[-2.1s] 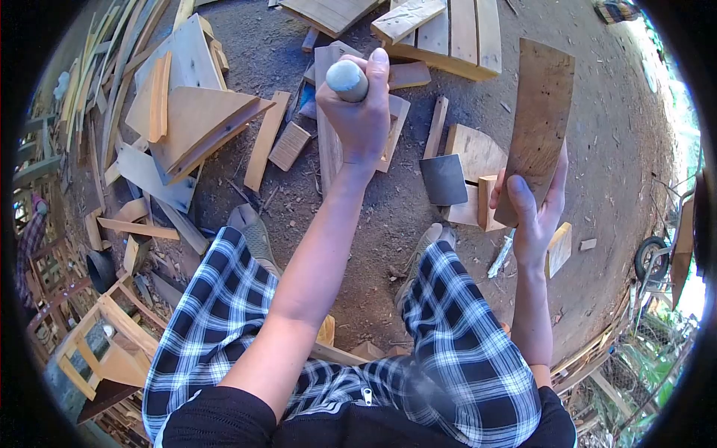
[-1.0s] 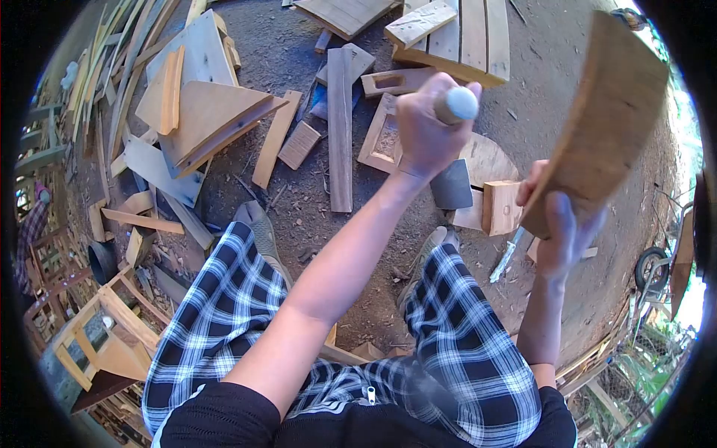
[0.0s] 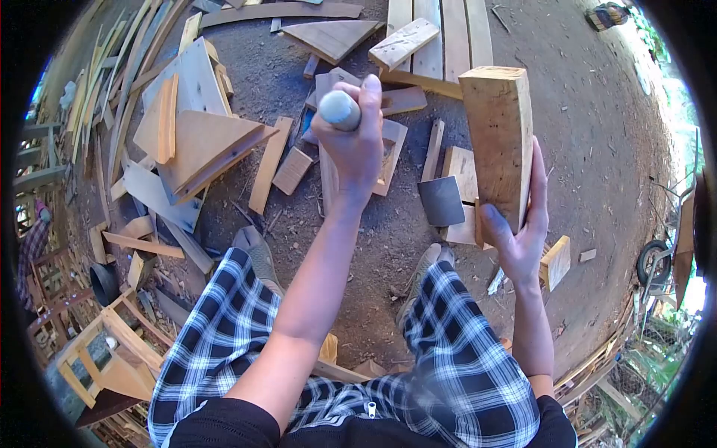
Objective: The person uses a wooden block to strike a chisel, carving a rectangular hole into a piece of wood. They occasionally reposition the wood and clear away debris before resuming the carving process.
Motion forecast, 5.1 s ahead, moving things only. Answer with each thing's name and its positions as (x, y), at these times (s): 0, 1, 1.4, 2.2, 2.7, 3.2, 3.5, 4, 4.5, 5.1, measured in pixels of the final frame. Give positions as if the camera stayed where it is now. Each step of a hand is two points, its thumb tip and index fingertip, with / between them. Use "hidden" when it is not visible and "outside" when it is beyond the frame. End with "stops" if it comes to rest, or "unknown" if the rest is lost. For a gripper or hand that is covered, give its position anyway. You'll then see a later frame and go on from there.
chisel with round wooden handle: (342, 113) (478, 177) (465, 161) (436, 151) (379, 122) (353, 118) (372, 122) (428, 138) (436, 137) (673, 256)
long wooden striking block: (497, 146) (542, 152) (537, 153) (472, 135) (517, 135) (503, 146) (500, 146) (496, 113) (523, 140) (465, 290)
left hand: (371, 82)/(365, 109) (494, 151)/(472, 164) (483, 142)/(462, 154) (472, 134)/(449, 146) (405, 93)/(400, 119) (379, 89)/(374, 113) (399, 92)/(394, 119) (458, 125)/(437, 129) (456, 126)/(438, 136) (481, 249)/(439, 200)
right hand: (483, 206)/(537, 141) (516, 202)/(561, 155) (512, 202)/(554, 156) (469, 211)/(516, 136) (489, 202)/(549, 135) (483, 205)/(535, 144) (481, 205)/(533, 141) (472, 193)/(527, 109) (503, 206)/(520, 149) (475, 361)/(600, 287)

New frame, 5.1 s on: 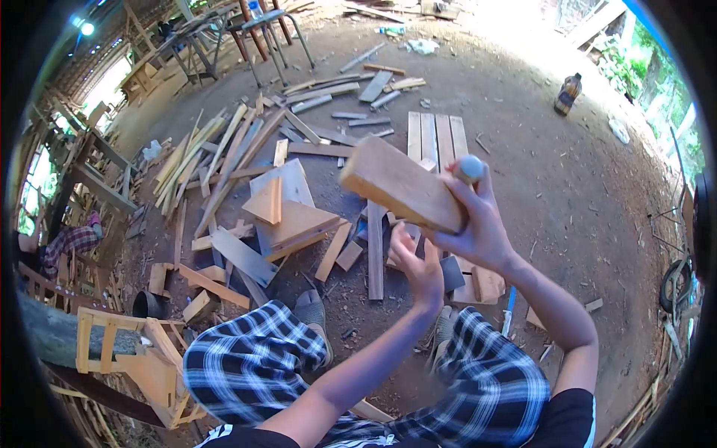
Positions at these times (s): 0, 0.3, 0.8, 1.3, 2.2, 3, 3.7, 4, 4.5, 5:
chisel with round wooden handle: (466, 171) (323, 119) (215, 184) (284, 132) (381, 153) (456, 154) (419, 174) (395, 190) (409, 197) (420, 201)
long wooden striking block: (403, 185) (261, 172) (181, 247) (236, 178) (343, 163) (407, 159) (401, 189) (451, 197) (461, 228) (468, 193)
left hand: (442, 236)/(424, 225) (570, 274)/(595, 285) (599, 312)/(615, 308) (595, 240)/(591, 261) (545, 234)/(550, 253) (402, 250)/(397, 244) (423, 206)/(422, 186) (410, 192)/(406, 197) (427, 195)/(420, 206) (435, 198)/(430, 209)
right hand: (428, 234)/(439, 186) (309, 206)/(300, 147) (242, 273)/(209, 214) (278, 211)/(271, 154) (360, 195)/(368, 162) (423, 197)/(435, 159) (425, 219)/(422, 188) (454, 220)/(453, 203) (464, 249)/(468, 232) (465, 218)/(475, 198)

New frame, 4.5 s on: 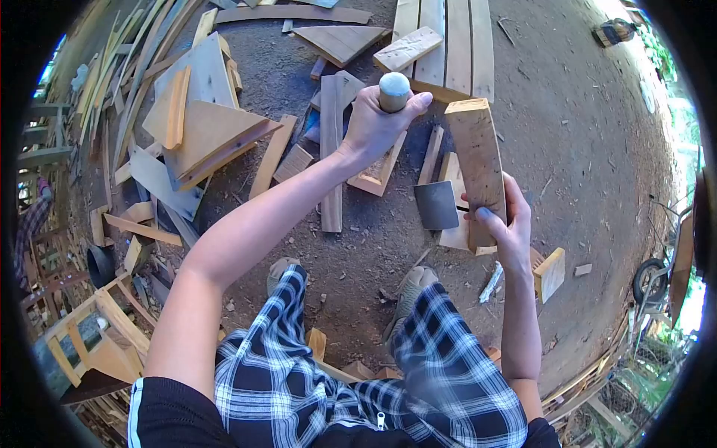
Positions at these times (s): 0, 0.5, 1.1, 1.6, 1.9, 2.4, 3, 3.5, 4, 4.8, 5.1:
chisel with round wooden handle: (393, 95) (414, 107) (440, 133) (373, 79) (399, 93) (417, 114) (379, 81) (409, 102) (426, 122) (355, 74) (387, 87)
long wooden striking block: (478, 168) (518, 128) (483, 118) (522, 147) (511, 138) (495, 78) (505, 111) (511, 106) (554, 102) (500, 114) (490, 121)
left hand: (429, 98)/(413, 113) (446, 109)/(432, 123) (463, 138)/(454, 138) (409, 82)/(399, 96) (431, 95)/(417, 111) (443, 122)/(431, 127) (415, 82)/(402, 100) (442, 106)/(427, 122) (456, 129)/(440, 135) (396, 71)/(386, 85) (421, 87)/(410, 102)
right hand: (480, 213)/(485, 171) (505, 178)/(526, 136) (485, 178)/(521, 103) (517, 179)/(536, 145) (505, 173)/(535, 136) (480, 159)/(532, 70) (494, 167)/(544, 107) (502, 161)/(542, 104) (529, 155)/(591, 65) (487, 170)/(536, 108) (483, 170)/(526, 112)

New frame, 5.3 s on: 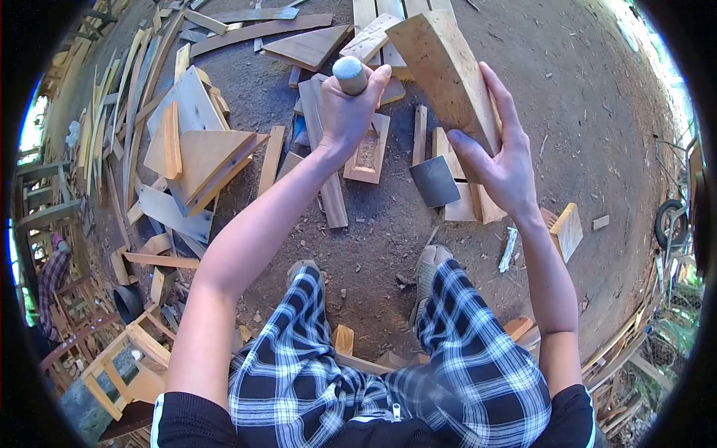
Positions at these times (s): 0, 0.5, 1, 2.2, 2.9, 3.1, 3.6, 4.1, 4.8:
chisel with round wooden handle: (352, 78) (378, 105) (334, 75) (391, 114) (339, 88) (346, 95) (387, 115) (362, 102) (306, 81)
long wooden striking block: (446, 84) (387, 67) (436, 79) (438, 71) (451, 97) (448, 97) (460, 75) (418, 96) (444, 108)
left hand: (386, 72)/(378, 90) (410, 97)/(408, 103) (367, 73)/(363, 82) (412, 117)/(407, 120) (375, 81)/(366, 102) (382, 87)/(372, 110) (417, 115)/(401, 129) (392, 103)/(390, 111) (343, 68)/(333, 88)
right hand: (452, 138)/(486, 67) (417, 127)/(426, 38) (443, 136)/(473, 55) (437, 150)/(471, 45) (455, 153)/(496, 78) (451, 154)/(491, 80) (456, 159)/(525, 45) (436, 162)/(465, 71) (448, 162)/(484, 88)

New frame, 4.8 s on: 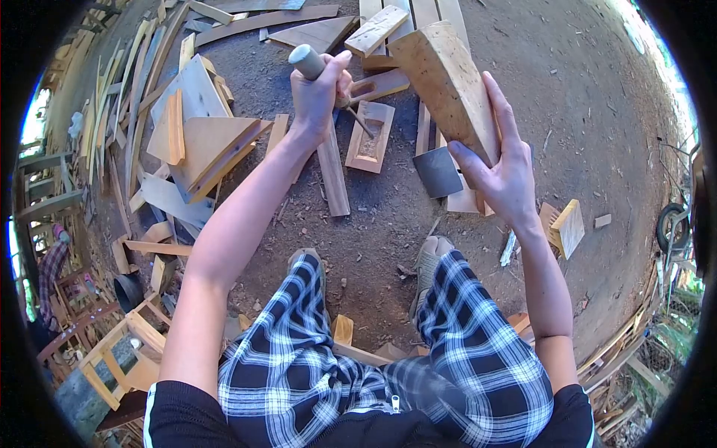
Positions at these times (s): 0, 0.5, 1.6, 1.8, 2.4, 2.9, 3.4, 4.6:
chisel with round wooden handle: (311, 67) (357, 75) (342, 87) (356, 89) (391, 97) (325, 84) (359, 90) (374, 91)
long wooden striking block: (448, 95) (440, 89) (446, 80) (440, 86) (439, 45) (443, 85) (436, 81) (482, 96)
left hand: (348, 55)/(338, 74) (386, 73)/(381, 88) (377, 76)/(370, 98) (388, 80)/(379, 101) (414, 98)/(409, 102) (357, 68)/(351, 91) (386, 81)/(383, 99) (406, 82)/(397, 100)
right hand: (452, 148)/(488, 77) (447, 144)/(484, 67) (451, 136)/(489, 63) (446, 140)/(482, 67) (441, 133)/(475, 26) (448, 141)/(485, 67) (439, 143)/(480, 60) (470, 153)/(522, 82)

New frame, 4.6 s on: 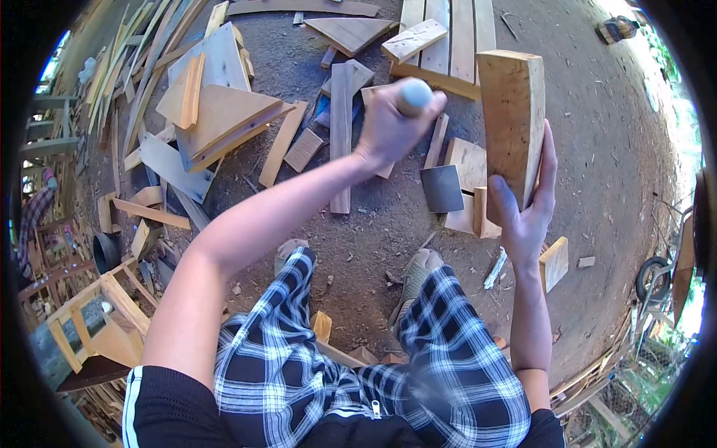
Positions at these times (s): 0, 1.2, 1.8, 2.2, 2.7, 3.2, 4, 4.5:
chisel with round wooden handle: (410, 100) (403, 100) (443, 165) (463, 185) (434, 97) (400, 93) (472, 168) (466, 160)
long wooden striking block: (513, 129) (496, 106) (464, 130) (543, 145) (519, 147) (498, 147) (549, 131) (506, 151)
left hand: (443, 99)/(430, 113) (424, 103)/(422, 110) (461, 169)/(456, 162) (466, 191)/(461, 181) (461, 100)/(441, 106) (435, 93)/(421, 108) (478, 175)/(472, 167) (480, 169)/(470, 160)
right hand: (491, 177)/(550, 124) (478, 170)/(537, 100) (468, 195)/(510, 119) (500, 211)/(563, 156) (500, 185)/(547, 141) (481, 191)/(528, 141) (500, 193)/(577, 132) (493, 199)/(537, 147)

